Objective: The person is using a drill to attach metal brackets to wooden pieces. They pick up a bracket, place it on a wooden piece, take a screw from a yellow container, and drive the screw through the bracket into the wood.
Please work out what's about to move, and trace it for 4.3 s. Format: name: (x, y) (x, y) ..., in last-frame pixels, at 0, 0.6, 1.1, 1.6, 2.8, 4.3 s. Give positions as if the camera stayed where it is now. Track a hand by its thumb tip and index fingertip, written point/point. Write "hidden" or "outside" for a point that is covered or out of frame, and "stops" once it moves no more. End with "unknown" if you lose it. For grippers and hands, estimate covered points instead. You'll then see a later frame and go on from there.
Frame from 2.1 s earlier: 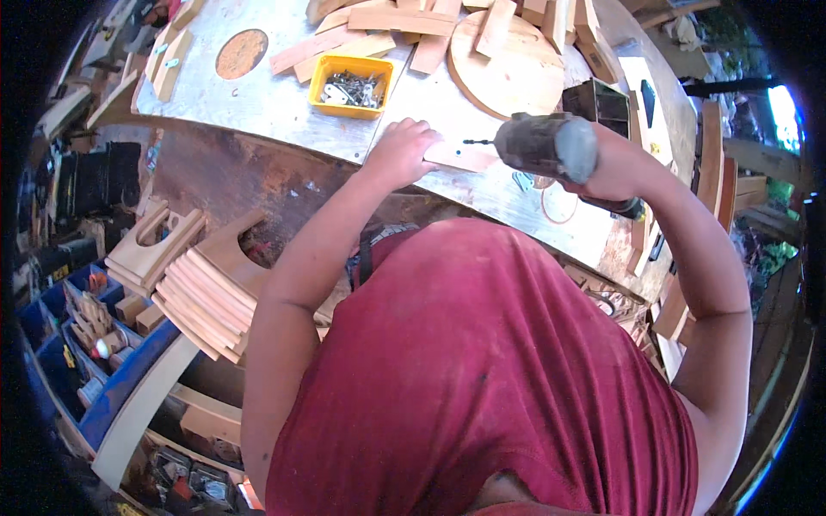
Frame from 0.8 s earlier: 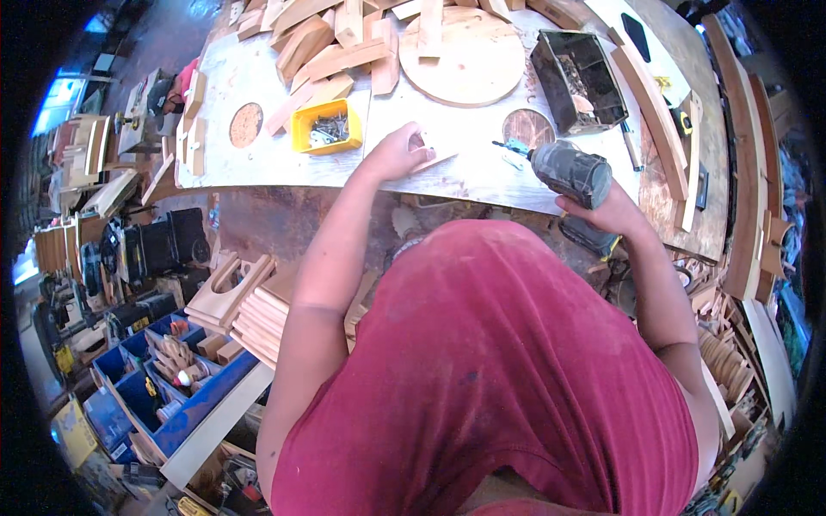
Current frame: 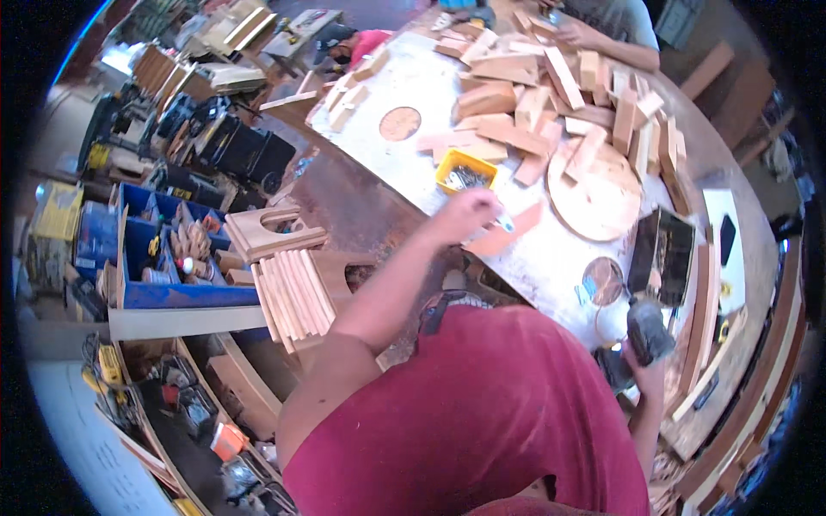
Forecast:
cordless drill: (645, 335) (651, 370) (637, 391) (637, 402) (638, 391) (634, 390)
wooden piece with metal bracket: (506, 230) (398, 63) (383, 52) (386, 59) stops
angle-cut wooden piece: (453, 49) (453, 49) (453, 49) (453, 49) (453, 49) (435, 76)
angle-cut wooden block: hidden (474, 32) (474, 32) (474, 32) (533, 89) (552, 113)
left hand: (491, 206)/(494, 210) (389, 64)/(389, 66) (416, 69)/(414, 61) (478, 43)/(472, 32) (507, 51)/(509, 49) (439, 81)/(439, 73)
right hand: (623, 349)/(638, 329) (637, 352)/(640, 351) (634, 366)/(630, 365) (632, 375)/(640, 375) (631, 367)/(641, 365) (625, 363)/(634, 365)

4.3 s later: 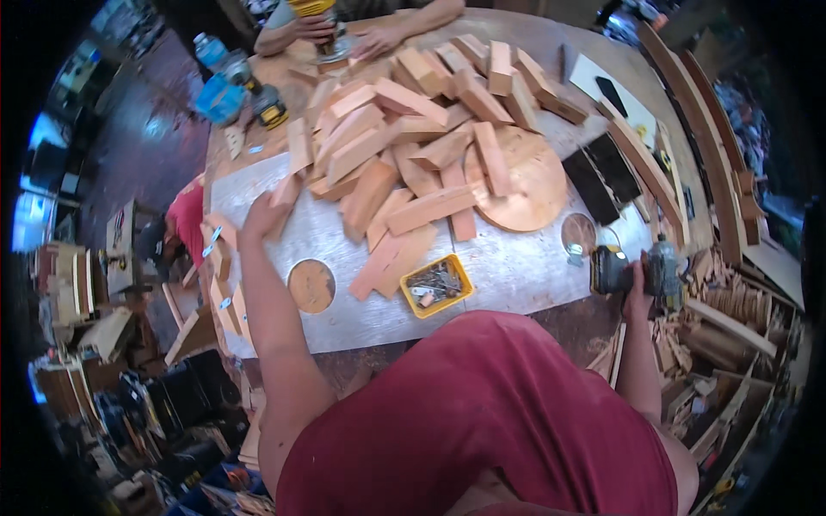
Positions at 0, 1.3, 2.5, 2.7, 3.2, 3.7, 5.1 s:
cordless drill: (658, 272) (670, 237) (679, 238) stops
angle-cut wooden piece: (281, 204) (539, 263) (539, 263) (539, 263) (531, 263) (530, 268) (612, 258)
small metal bracket: hidden hidden hidden hidden (520, 246) (522, 253) (498, 262)
left hand: (288, 205)/(278, 195) (368, 194)/(349, 178) (264, 194)/(258, 188) (439, 290)/(427, 267) (513, 268)/(501, 244) (515, 281)/(508, 258) (560, 162)/(555, 160)
right hand: (638, 265)/(641, 257) (649, 242)/(646, 233) (608, 169)/(606, 170) (536, 243)/(531, 241) (520, 240)/(519, 241) (521, 257)/(524, 247) (644, 300)/(642, 294)

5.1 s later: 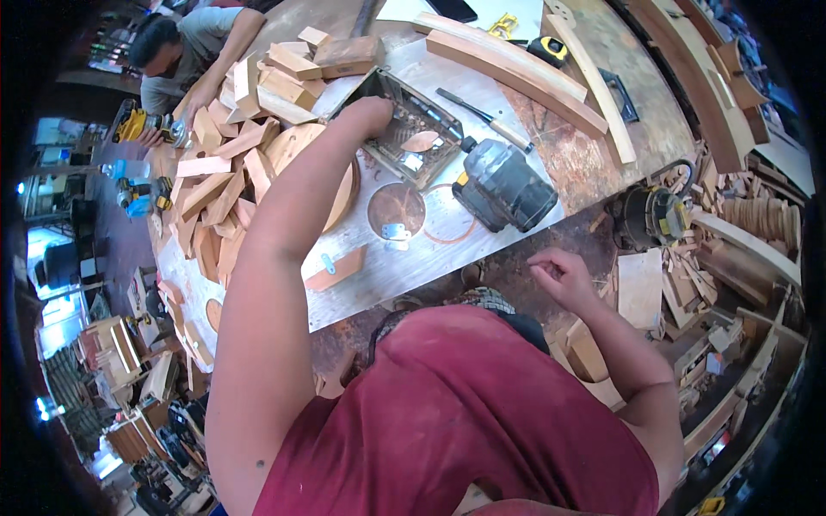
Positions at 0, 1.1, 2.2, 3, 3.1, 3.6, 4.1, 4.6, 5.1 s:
cordless drill: (508, 184) (509, 183) (384, 324) (274, 288) (273, 288) (272, 290) (272, 290) (283, 291) (290, 280)
small metal bracket: (328, 263) hidden hidden (349, 252) (349, 252) (350, 251) (350, 251) (353, 245) (363, 239)
dark screw: hidden hidden (370, 233) (368, 232) (368, 232) (369, 232) (369, 232) (348, 253) (352, 250)
left hand: (379, 123)/(378, 121) (355, 171)/(357, 169) (311, 261)/(319, 256) (331, 276)/(336, 256) (332, 276)/(336, 257) (333, 274)/(337, 258) (333, 274)/(337, 259) (325, 247)/(328, 242) (347, 240)/(347, 243)
right hand: (531, 272)/(530, 262) (500, 224)/(497, 186) (434, 311)/(405, 294) (337, 271)/(355, 258) (337, 269)/(356, 258) (336, 271)/(354, 260) (335, 272)/(354, 258) (346, 275)/(345, 256) (347, 268)/(349, 250)

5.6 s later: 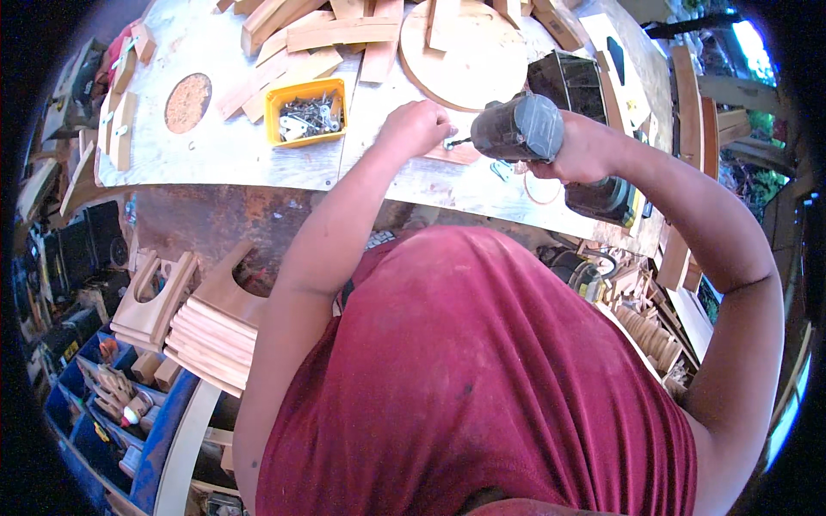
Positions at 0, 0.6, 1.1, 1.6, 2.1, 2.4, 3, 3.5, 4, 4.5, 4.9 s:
cordless drill: (521, 130) (508, 140) (525, 139) (629, 205) (617, 200) (623, 209) (627, 221) (628, 221) (619, 208) (640, 197) (652, 198)
angle-cut wooden piece: (448, 151) (444, 154) (442, 153) (447, 155) (230, 65) (182, 46) (175, 2) stops
angle-cut wooden piece: outside outside outside outside outside outside outside outside outside (448, 151) (445, 133)
small metal bracket: (448, 142) (447, 145) (447, 143) (446, 142) (211, 46) (167, 49) (165, 2) outside stops
left hand: (446, 130)/(437, 133) (444, 130)/(437, 134) (442, 133)/(438, 134) (439, 154)/(421, 141) (222, 56)/(221, 61) (175, 46)/(175, 55) (162, 2)/(156, 8) outside outside (432, 155)/(440, 135) (562, 79)/(559, 75)
right hand: (534, 171)/(524, 150) (529, 172)/(517, 155) (540, 174)/(523, 143) (592, 213)/(599, 185) (591, 194)/(587, 192) (598, 199)/(596, 194) (611, 213)/(601, 212) (612, 210)/(601, 212) (589, 200)/(595, 200) (590, 187)/(595, 183) (596, 181)/(610, 174)

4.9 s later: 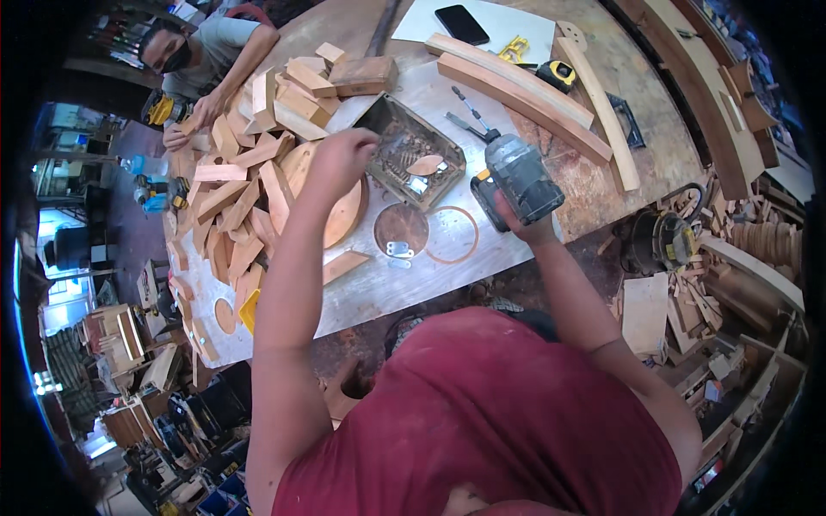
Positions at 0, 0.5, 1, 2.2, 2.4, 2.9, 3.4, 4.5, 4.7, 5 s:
small metal bracket: hidden hidden hidden (420, 243) (410, 246) (363, 268) (361, 267) (354, 271) stops
left hand: (369, 151)/(371, 145) (389, 135)/(388, 138) (326, 197)/(315, 190) (329, 273)/(324, 265) (349, 283)/(335, 271) (358, 283)/(346, 266) (359, 283)/(348, 268) (358, 282)/(348, 266) (358, 283)/(349, 269) (358, 282)/(350, 272)
right hand: (493, 195)/(500, 175) (492, 198)/(491, 176) (499, 192)/(506, 174) (428, 249)/(430, 240) (411, 252)/(414, 248) (365, 264)/(373, 267) (368, 268)/(375, 269) (366, 270)/(371, 270) (362, 267)/(368, 266) (359, 263)/(367, 260)

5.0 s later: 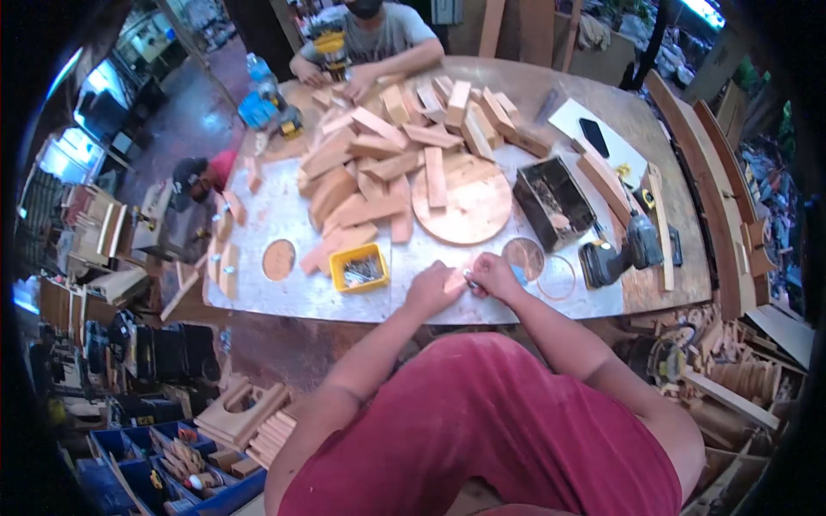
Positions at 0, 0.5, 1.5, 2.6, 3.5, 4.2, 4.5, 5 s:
cordless drill: (638, 246) (638, 246) (635, 265) (550, 302) (492, 244) stops
angle-cut wooden piece: (458, 277) (464, 275) (475, 265) stops
left hand: (462, 288)/(454, 278) (437, 288)/(441, 273) (464, 281)/(466, 278) (465, 275)/(471, 273) (467, 283)/(467, 265) stops
right hand: (466, 273)/(476, 273) (499, 279)/(494, 270) (609, 278)/(615, 263) (549, 329)/(549, 294) (512, 264)/(517, 253) (512, 263)/(515, 248) stops

